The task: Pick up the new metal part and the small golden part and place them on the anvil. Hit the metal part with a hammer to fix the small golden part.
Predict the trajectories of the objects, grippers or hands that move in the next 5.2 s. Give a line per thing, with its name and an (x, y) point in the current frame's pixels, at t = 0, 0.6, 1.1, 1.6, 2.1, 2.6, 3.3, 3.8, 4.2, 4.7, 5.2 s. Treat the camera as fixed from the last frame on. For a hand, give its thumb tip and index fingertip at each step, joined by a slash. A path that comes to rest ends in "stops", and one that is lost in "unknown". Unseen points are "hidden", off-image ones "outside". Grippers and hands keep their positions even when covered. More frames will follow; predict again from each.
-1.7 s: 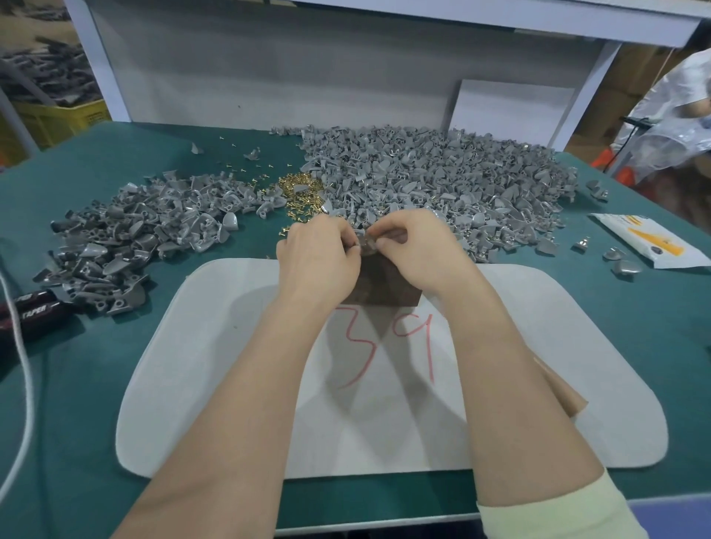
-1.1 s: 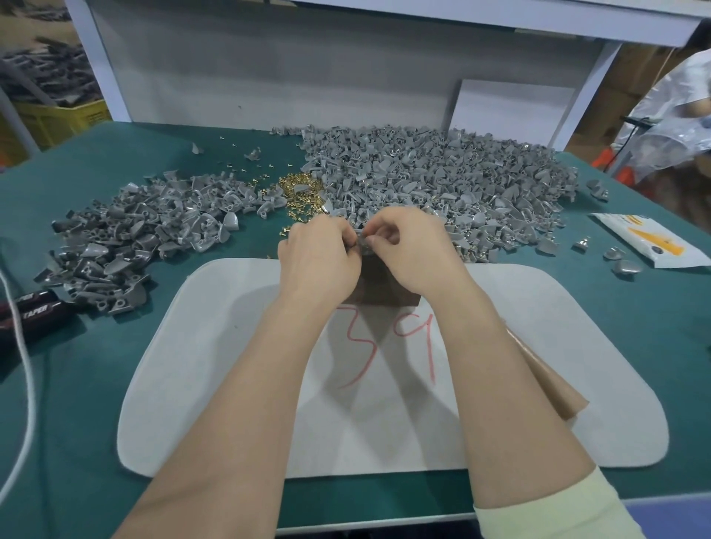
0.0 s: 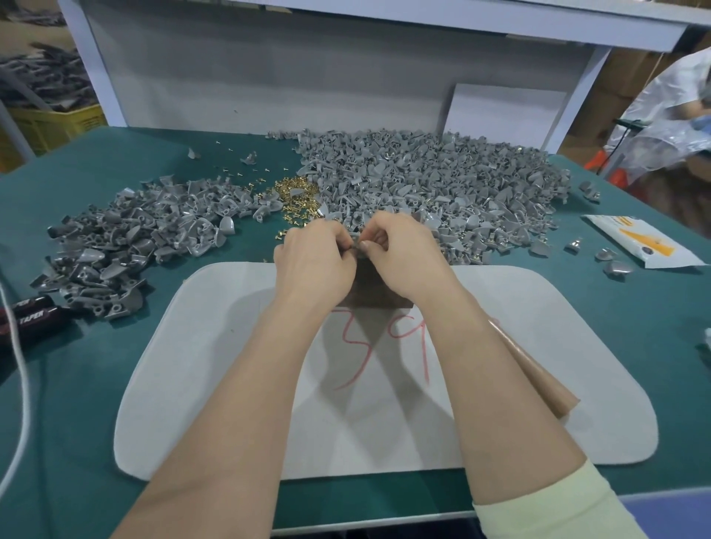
wooden-handled hammer: (513, 347) (475, 291) (462, 242) (468, 239) (464, 256) (466, 259) (443, 241) (418, 260) (418, 260) (413, 256) (418, 260)
grey metal part with loop: (355, 247) (361, 245) (341, 244) (340, 243) (337, 246) (341, 243) (342, 245) (357, 246) stops
left hand: (352, 243)/(355, 248) (363, 244)/(353, 247) (335, 240)/(331, 245) (335, 240)/(329, 247) (336, 241)/(331, 249) (338, 243)/(334, 254) (338, 243)/(339, 249) (354, 244)/(352, 249) stops
right hand: (364, 240)/(360, 239) (421, 259)/(432, 277) (406, 223)/(386, 178) (412, 221)/(392, 175) (397, 245)/(369, 208) (405, 239)/(380, 197) (412, 229)/(368, 198) (363, 233)/(361, 227) (361, 230)/(359, 227) (359, 232)/(353, 216) (358, 234)/(356, 238)

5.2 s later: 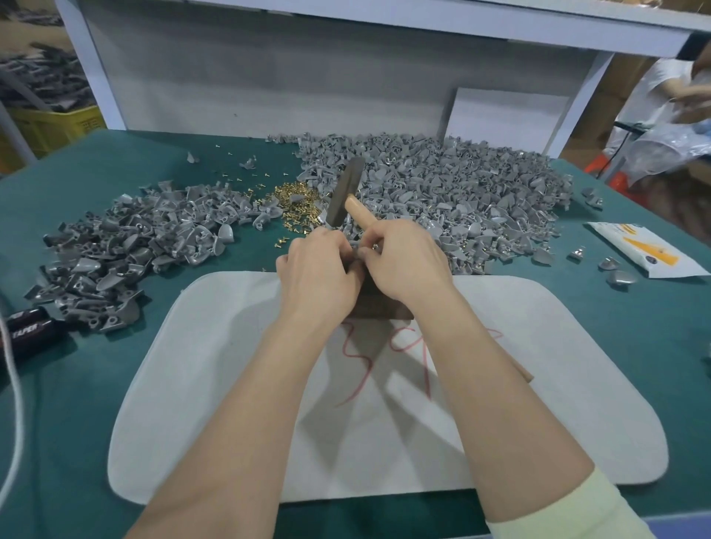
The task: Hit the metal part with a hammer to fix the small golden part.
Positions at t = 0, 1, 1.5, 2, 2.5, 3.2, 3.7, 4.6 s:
wooden-handled hammer: (420, 273) (462, 268) (478, 285) (469, 283) (445, 290) stops
grey metal part with loop: (355, 255) (345, 254) (343, 254) (359, 259) (370, 259) stops
left hand: (356, 251)/(350, 260) (339, 252)/(337, 261) (341, 250)/(335, 254) (350, 261)/(345, 263) (361, 254)/(365, 257) stops
right hand: (359, 244)/(356, 248) (409, 243)/(397, 196) (414, 258)/(393, 216) (422, 246)/(385, 208) (374, 260)/(369, 249) (375, 254)/(361, 240) (378, 254)/(365, 250) (381, 257)/(363, 251)

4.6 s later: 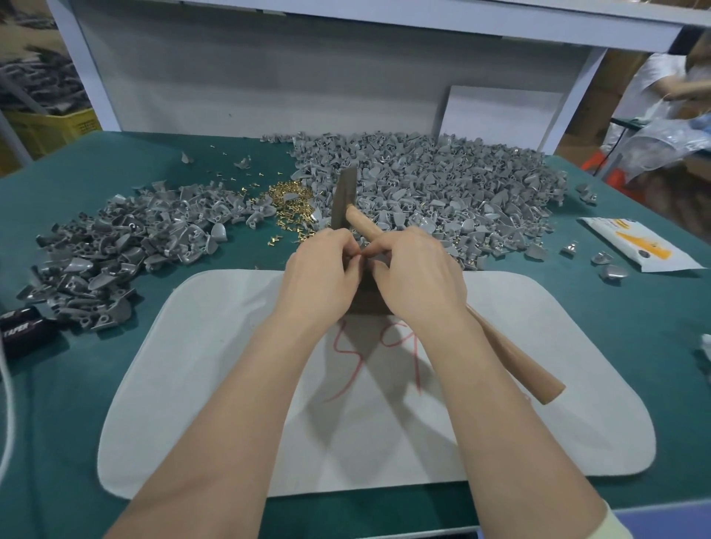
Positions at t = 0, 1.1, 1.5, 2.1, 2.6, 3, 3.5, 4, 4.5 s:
wooden-handled hammer: (435, 286) (422, 283) (421, 283) (455, 272) (457, 284) (458, 287) (461, 289) stops
grey metal part with loop: (364, 257) hidden hidden (346, 252) (338, 253) (341, 250) stops
left hand: (357, 250)/(356, 253) (354, 259)/(356, 258) (349, 261)/(350, 260) (339, 251)/(336, 251) (338, 250)/(327, 246) (333, 244)/(339, 247) stops
right hand: (372, 253)/(355, 248) (363, 243)/(353, 238) (364, 246)/(347, 225) (408, 231)/(402, 183) (395, 245)/(385, 215) (395, 247)/(387, 217) (399, 247)/(389, 217) (402, 246)/(393, 221) (399, 247)/(392, 223)

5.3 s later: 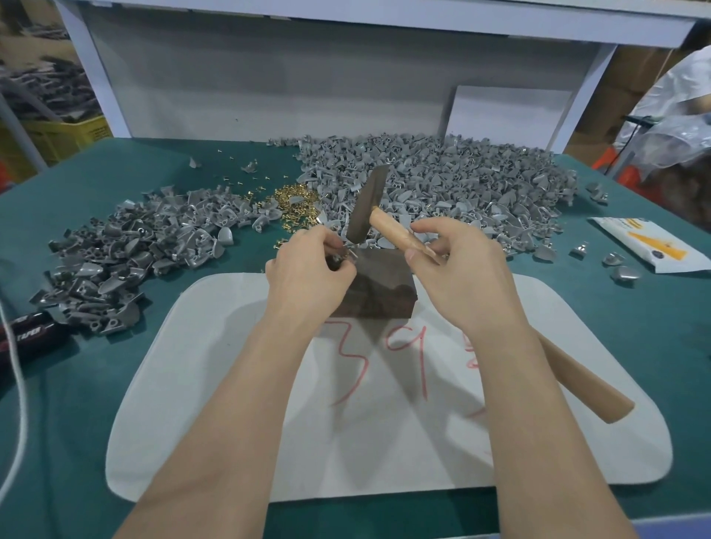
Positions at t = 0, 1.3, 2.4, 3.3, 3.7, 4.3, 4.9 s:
wooden-handled hammer: (472, 295) (473, 296) (480, 286) (474, 293) (478, 293) (483, 292) (475, 312)
left hand: (349, 256)/(345, 247) (341, 246)/(346, 249) (340, 253)/(340, 260) (339, 253)/(336, 263) (339, 254)/(337, 263) (338, 253)/(335, 264) (343, 234)/(340, 239)
right hand: (411, 247)/(407, 222) (409, 243)/(400, 215) (411, 242)/(399, 213) (399, 247)/(386, 223) (399, 250)/(385, 227) (405, 244)/(390, 217) (397, 256)/(392, 257)

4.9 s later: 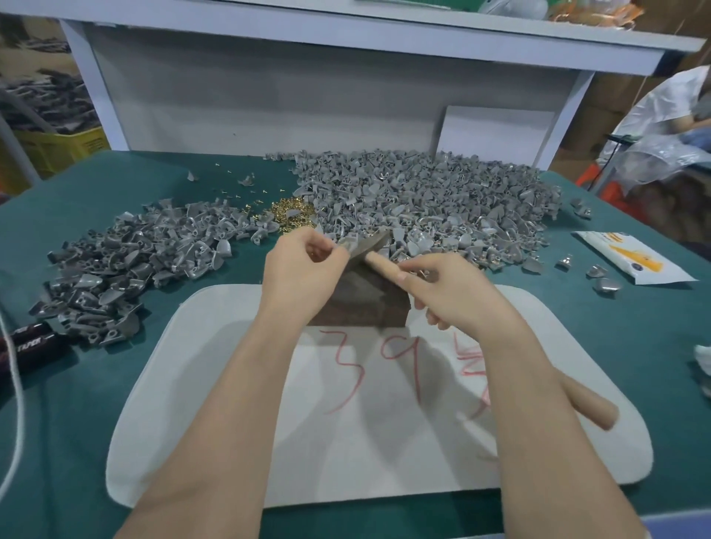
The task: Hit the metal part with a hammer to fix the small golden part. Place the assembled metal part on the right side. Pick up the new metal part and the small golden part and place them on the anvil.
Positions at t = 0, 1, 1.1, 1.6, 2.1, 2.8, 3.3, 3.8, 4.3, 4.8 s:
wooden-handled hammer: (467, 322) (464, 311) (464, 311) (464, 311) (464, 311) (475, 313) (471, 320) (517, 372) stops
small grey metal cap: (345, 244) hidden hidden hidden (303, 207) (267, 218) hidden hidden hidden (314, 233)
left hand: (340, 246)/(338, 252) (193, 242)/(185, 231) (170, 241)/(162, 230) (171, 239)/(160, 226) (301, 206)/(297, 212) (259, 220)/(259, 214) (352, 264)/(333, 277) (228, 211)/(234, 204) (228, 230)/(227, 217) (309, 237)/(320, 225)
right hand: (392, 268)/(387, 269) (301, 222)/(283, 219) (263, 238)/(243, 232) (228, 249)/(232, 249) (306, 218)/(304, 216) (393, 263)/(401, 267) (424, 272)/(431, 263) (285, 236)/(284, 238) (271, 252)/(269, 254) (368, 230)/(361, 220)

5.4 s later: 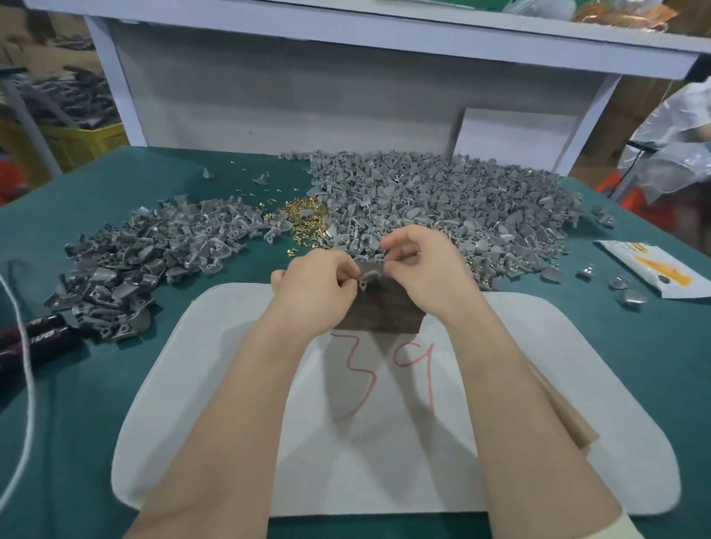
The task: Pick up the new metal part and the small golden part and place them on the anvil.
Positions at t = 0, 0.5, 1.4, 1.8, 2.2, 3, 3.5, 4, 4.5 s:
left hand: (352, 274)/(361, 272) (368, 275)/(369, 269) (363, 283)/(368, 276) (359, 279)/(365, 277) (363, 276)/(365, 277) stops
right hand: (388, 260)/(379, 246) (393, 250)/(382, 240) (372, 265)/(363, 254) (371, 269)/(363, 262) (369, 268)/(369, 271) (369, 272)/(367, 277) (375, 273)/(369, 269) (369, 270)/(365, 272) (371, 267)/(367, 272)

